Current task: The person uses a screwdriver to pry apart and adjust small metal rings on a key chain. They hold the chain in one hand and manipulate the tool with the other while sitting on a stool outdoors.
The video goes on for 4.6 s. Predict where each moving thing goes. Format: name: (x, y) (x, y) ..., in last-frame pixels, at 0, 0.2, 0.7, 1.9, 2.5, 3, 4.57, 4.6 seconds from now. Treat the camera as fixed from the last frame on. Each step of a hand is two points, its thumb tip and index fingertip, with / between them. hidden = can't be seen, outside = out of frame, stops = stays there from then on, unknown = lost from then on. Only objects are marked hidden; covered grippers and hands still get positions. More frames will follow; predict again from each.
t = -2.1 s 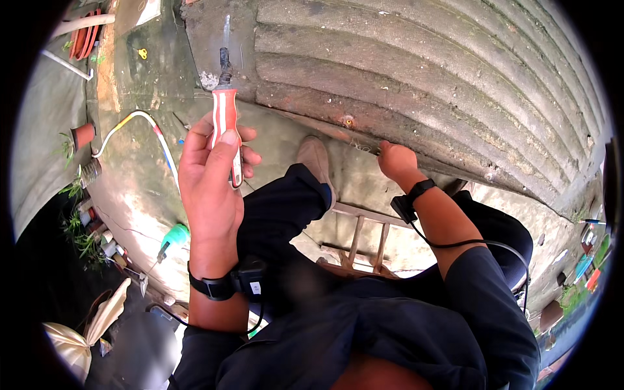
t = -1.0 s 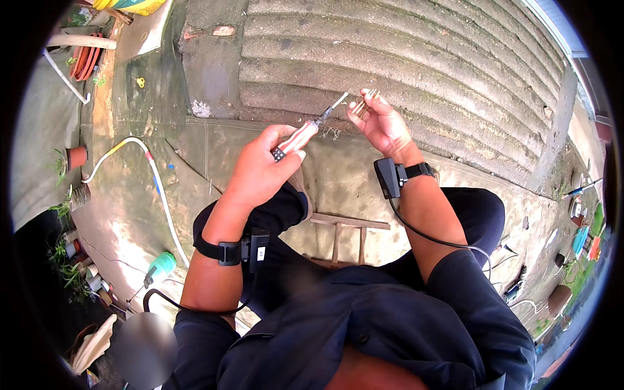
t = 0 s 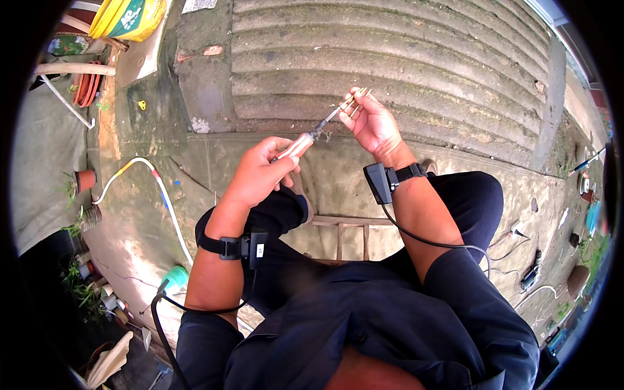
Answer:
screwdriver with stars-and-stripes handle: (305, 140) (304, 140) (294, 159) (298, 165) (299, 165) (300, 168) stops
bunch of brass screws: (356, 100) (354, 100) (318, 129) (323, 137) hidden hidden hidden hidden
left hand: (296, 160)/(296, 148) (294, 160)/(291, 145) (291, 176)/(287, 168) (301, 176)/(298, 173) (301, 176)/(298, 173) (302, 178)/(299, 174) stops
right hand: (359, 94)/(353, 92) (357, 95)/(350, 91) (318, 125)/(313, 124) (322, 141)/(328, 139) (318, 151)/(321, 146) (318, 151)/(319, 146) (310, 150)/(309, 156) (310, 149)/(310, 155)

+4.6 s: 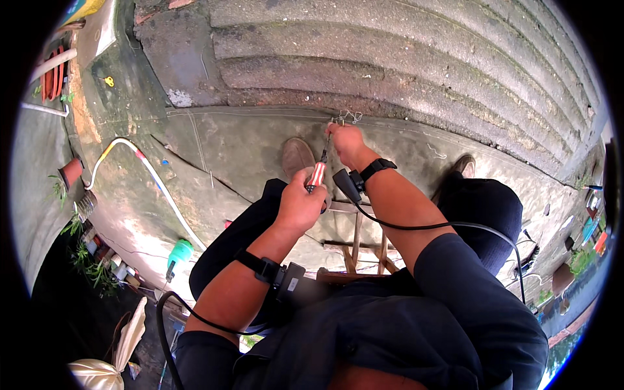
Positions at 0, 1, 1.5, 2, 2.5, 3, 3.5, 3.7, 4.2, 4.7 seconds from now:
screwdriver with stars-and-stripes handle: (321, 166) (319, 159) (315, 155) (308, 148) (309, 144) (314, 146) stops
left hand: (323, 186)/(316, 172) (323, 171)/(320, 157) (316, 166)/(313, 148) (315, 155)/(307, 151) (311, 153)/(304, 148) (312, 161)/(308, 138) (304, 177)/(314, 149) (311, 163)/(309, 135) (308, 169)/(313, 145) (306, 165)/(307, 139)

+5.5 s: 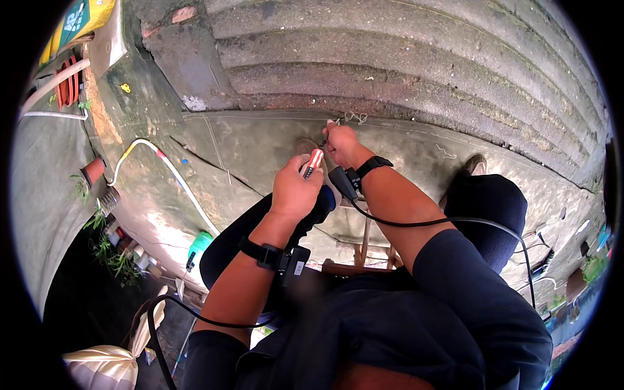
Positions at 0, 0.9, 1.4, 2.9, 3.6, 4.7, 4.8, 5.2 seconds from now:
screwdriver with stars-and-stripes handle: (317, 155) (320, 156) (320, 156) (324, 146) (313, 153) (321, 142) (322, 143) (303, 128)
long brass screw: (337, 121) (338, 122) (338, 122) hidden (335, 121) (331, 133) stops
left hand: (320, 170)/(312, 157) (319, 180)/(316, 158) (316, 180)/(319, 158) (320, 161)/(305, 151) (314, 170)/(300, 156) (323, 145)/(313, 134) (325, 142)/(315, 131) (289, 129)/(271, 122)
right hand: (329, 120)/(325, 131) (330, 121)/(327, 133) (332, 122)/(327, 134) (336, 125)/(329, 128) (331, 121)/(324, 131) (571, 236)/(527, 214) (574, 263)/(537, 239) (501, 172)/(472, 165)

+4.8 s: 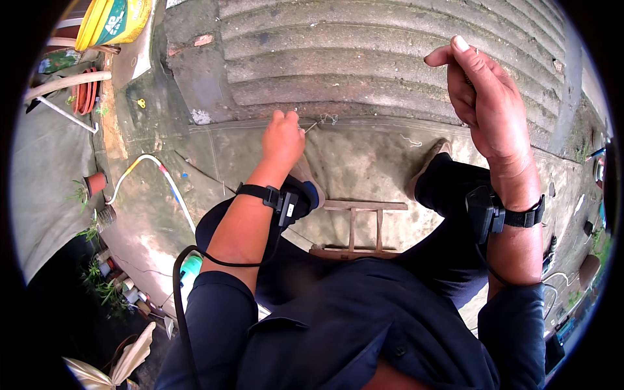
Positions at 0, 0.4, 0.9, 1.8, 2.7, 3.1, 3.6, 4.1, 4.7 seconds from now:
screwdriver with stars-and-stripes handle: (300, 129) (285, 116) (242, 128) (255, 151) (262, 131) (269, 135) (303, 151) (298, 149) (297, 144)
long brass screw: (311, 128) (311, 128) (311, 128) (314, 141) (319, 132) stops
left hand: (303, 128)/(295, 118) (275, 115)/(262, 112) (233, 128)/(227, 122) (245, 156)/(245, 153) (248, 137)/(249, 135) (258, 148)/(258, 144) (300, 159)/(298, 160) (295, 158)/(292, 157) (294, 149)/(300, 152)
right hand: (455, 42)/(432, 66) (398, 60)/(389, 77) (359, 126)/(361, 126) (319, 137)/(319, 142) (319, 133)/(314, 139) (318, 131)/(313, 137) stops

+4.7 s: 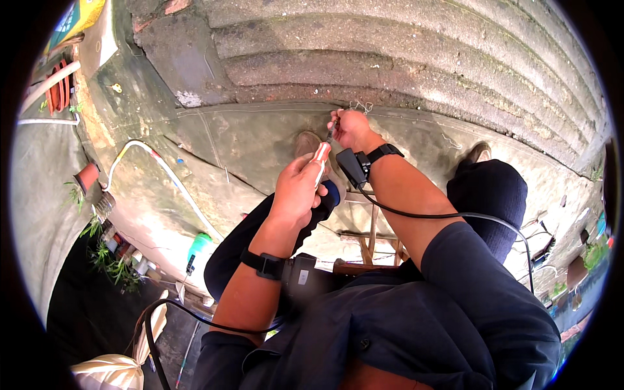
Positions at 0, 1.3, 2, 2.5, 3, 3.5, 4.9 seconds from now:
left hand: (320, 161)/(325, 157) (330, 162)/(324, 148) (325, 157)/(319, 136) (324, 164)/(318, 147) (319, 153)/(315, 152) (326, 163)/(310, 149) (322, 158)/(312, 147)

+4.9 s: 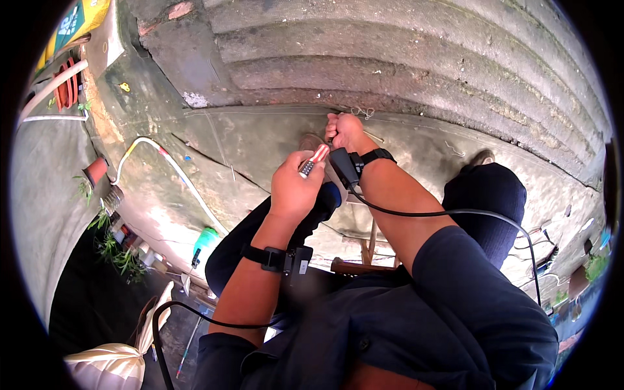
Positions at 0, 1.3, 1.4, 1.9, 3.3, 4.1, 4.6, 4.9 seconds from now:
left hand: (321, 163)/(312, 152) (321, 170)/(316, 151) (312, 163)/(302, 151) (310, 162)/(297, 155) (314, 163)/(303, 155) (314, 163)/(302, 151) (312, 173)/(318, 153) (309, 162)/(300, 157)

